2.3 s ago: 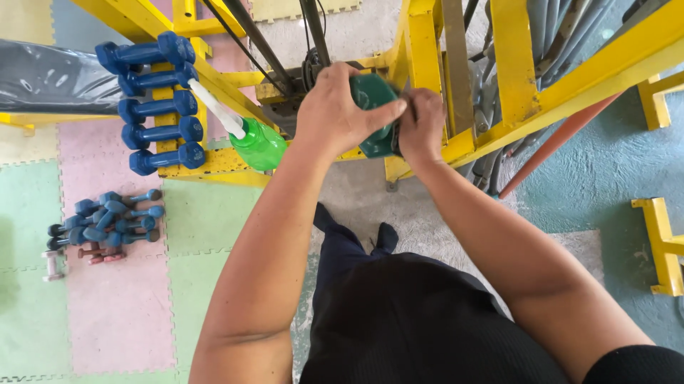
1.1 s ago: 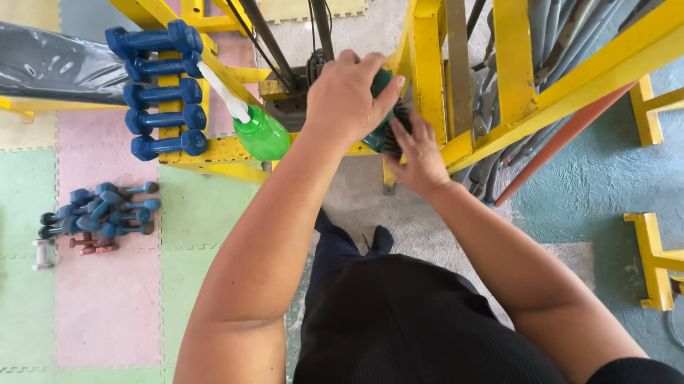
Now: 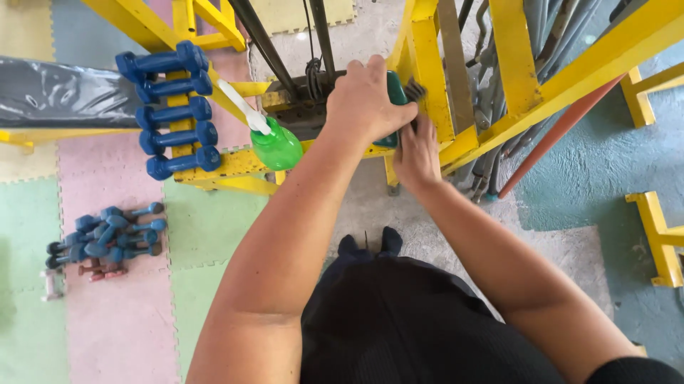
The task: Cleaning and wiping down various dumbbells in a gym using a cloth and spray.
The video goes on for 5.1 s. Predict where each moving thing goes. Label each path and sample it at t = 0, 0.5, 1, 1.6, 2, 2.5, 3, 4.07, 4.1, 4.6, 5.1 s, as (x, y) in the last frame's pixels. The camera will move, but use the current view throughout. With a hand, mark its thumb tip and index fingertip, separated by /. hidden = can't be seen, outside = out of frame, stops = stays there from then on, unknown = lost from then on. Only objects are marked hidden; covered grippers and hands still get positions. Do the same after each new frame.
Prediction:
dark green hex dumbbell: (391, 107) (395, 103) (400, 109) (356, 162) (297, 276) outside outside outside outside outside outside
dark striped cloth: (414, 100) (445, 93) (425, 102) (425, 102) hidden hidden hidden hidden hidden hidden hidden
left hand: (412, 111)/(377, 67) (408, 114)/(370, 71) (404, 116)/(369, 86) (373, 192)/(322, 176) (294, 332)/(270, 324) outside outside outside outside outside outside
right hand: (401, 148)/(399, 115) (431, 132)/(440, 96) (389, 116)/(376, 107) (366, 179)/(343, 164) (305, 301)/(278, 303) outside outside outside outside outside outside

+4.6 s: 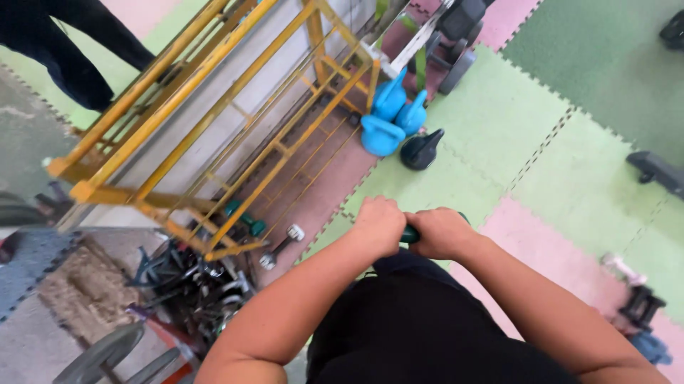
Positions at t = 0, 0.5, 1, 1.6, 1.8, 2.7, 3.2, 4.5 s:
dark green hex dumbbell: (410, 231) (391, 132) (348, 72) (344, 49) (344, 55) (348, 50) stops
dark green hex dumbbell: (245, 219) (245, 219) (245, 219) (245, 219) (245, 219) (245, 219) (245, 219) (260, 224)
left hand: (390, 239)/(391, 227) (372, 126)/(374, 120) (339, 52)/(340, 49) (336, 36)/(339, 27) (336, 41)/(339, 32) (333, 71)/(344, 51) (353, 212)/(357, 183) (263, 226)/(260, 223)
right hand: (415, 248)/(406, 226) (395, 138)/(395, 118) (342, 68)/(347, 54) (341, 49)/(343, 30) (339, 55)/(343, 35) (366, 95)/(371, 66) (368, 192)/(367, 160) (277, 235)/(278, 223)

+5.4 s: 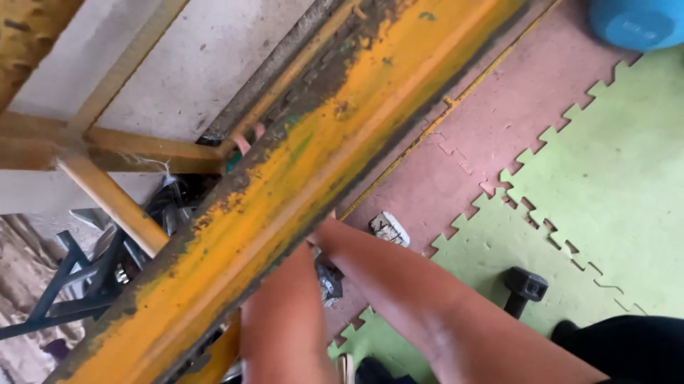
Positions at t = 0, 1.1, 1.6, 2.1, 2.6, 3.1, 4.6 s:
dark green hex dumbbell: (239, 160) (386, 236) outside hidden hidden hidden hidden
left hand: (277, 136)/(260, 124) (415, 236)/(409, 221) unknown
right hand: (293, 225)/(298, 200) (467, 238)/(454, 224) unknown

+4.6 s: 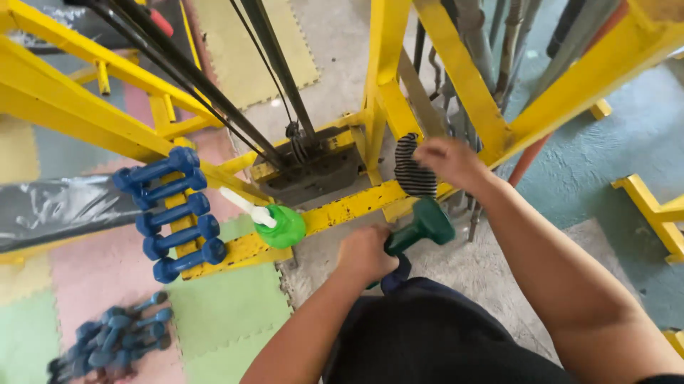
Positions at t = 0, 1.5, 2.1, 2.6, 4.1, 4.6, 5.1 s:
dark green hex dumbbell: (402, 240) (393, 175) (397, 174) (404, 166) (397, 170) (390, 175) (398, 172)
dark striped cloth: (414, 166) (400, 116) (398, 131) (452, 193) (385, 179) (421, 174) (394, 183)
left hand: (391, 258)/(391, 239) (386, 183)/(388, 175) (398, 187)/(389, 173) (419, 175)/(392, 168) (366, 208)/(338, 167) (364, 204)/(339, 169) (378, 211)/(340, 167)
right hand: (411, 169)/(412, 162) (413, 145)/(415, 138) (403, 135)/(407, 130) (456, 187)/(461, 180) (400, 211)/(377, 176) (421, 175)/(396, 157) (401, 180)/(382, 158)

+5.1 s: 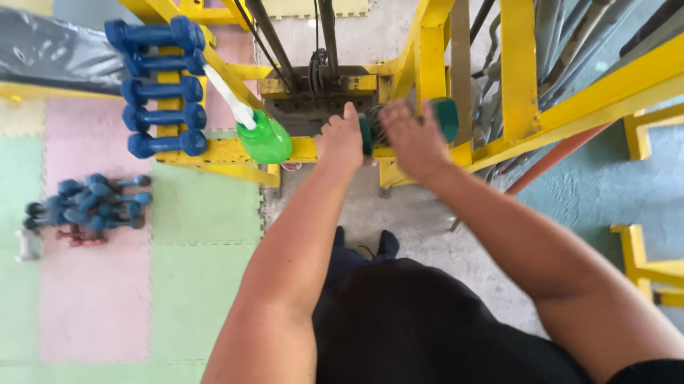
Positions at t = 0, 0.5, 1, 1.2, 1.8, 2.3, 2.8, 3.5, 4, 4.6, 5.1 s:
dark striped cloth: (385, 123) (409, 145) (401, 131) (397, 125) (364, 121) (401, 119) (396, 116) (457, 97) (425, 88) (463, 199) (479, 126)
left hand: (367, 161)/(344, 101) (368, 168)/(355, 102) (365, 141)/(357, 118) (360, 165)/(352, 118) (364, 167)/(350, 116) (364, 169)/(351, 110) (365, 169)/(350, 114) (418, 145)/(409, 128) (415, 145)/(405, 125) (433, 143)/(412, 146) (408, 137)/(412, 126)
right hand: (401, 136)/(390, 105) (419, 165)/(424, 131) (346, 101)/(356, 90) (346, 102)/(355, 87) (371, 135)/(361, 104) (408, 145)/(404, 107) (412, 139)/(402, 111) (448, 141)/(462, 101) (427, 91)/(431, 87) (493, 187)/(481, 184) (472, 145)/(475, 133)

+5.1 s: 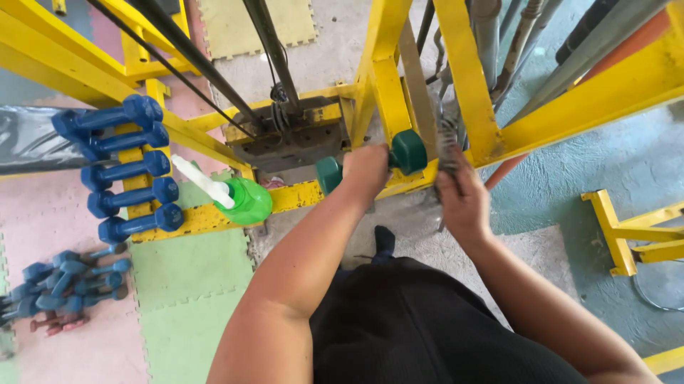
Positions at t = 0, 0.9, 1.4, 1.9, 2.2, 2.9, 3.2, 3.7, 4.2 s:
dark green hex dumbbell: (370, 164) (363, 157) (364, 167) (371, 176) (373, 177) (369, 177) (374, 173) (374, 174) (373, 179)
dark striped cloth: (449, 151) (404, 135) (388, 136) (403, 128) (352, 159) (389, 178) (373, 155) (363, 164) (358, 184)
left hand: (383, 169)/(385, 158) (374, 158)/(375, 155) (391, 177)/(376, 158) (350, 216)/(331, 167) (350, 215)/(331, 170) (347, 216)/(330, 170) (349, 215)/(328, 168) (349, 215)/(329, 167) (354, 222)/(333, 172)
right hand: (446, 171)/(446, 158) (403, 173)/(393, 151) (387, 136)/(391, 135) (420, 122)/(419, 132) (364, 187)/(368, 163) (398, 187)/(381, 163) (358, 203)/(349, 167) (369, 207)/(349, 171) (372, 196)/(359, 179)

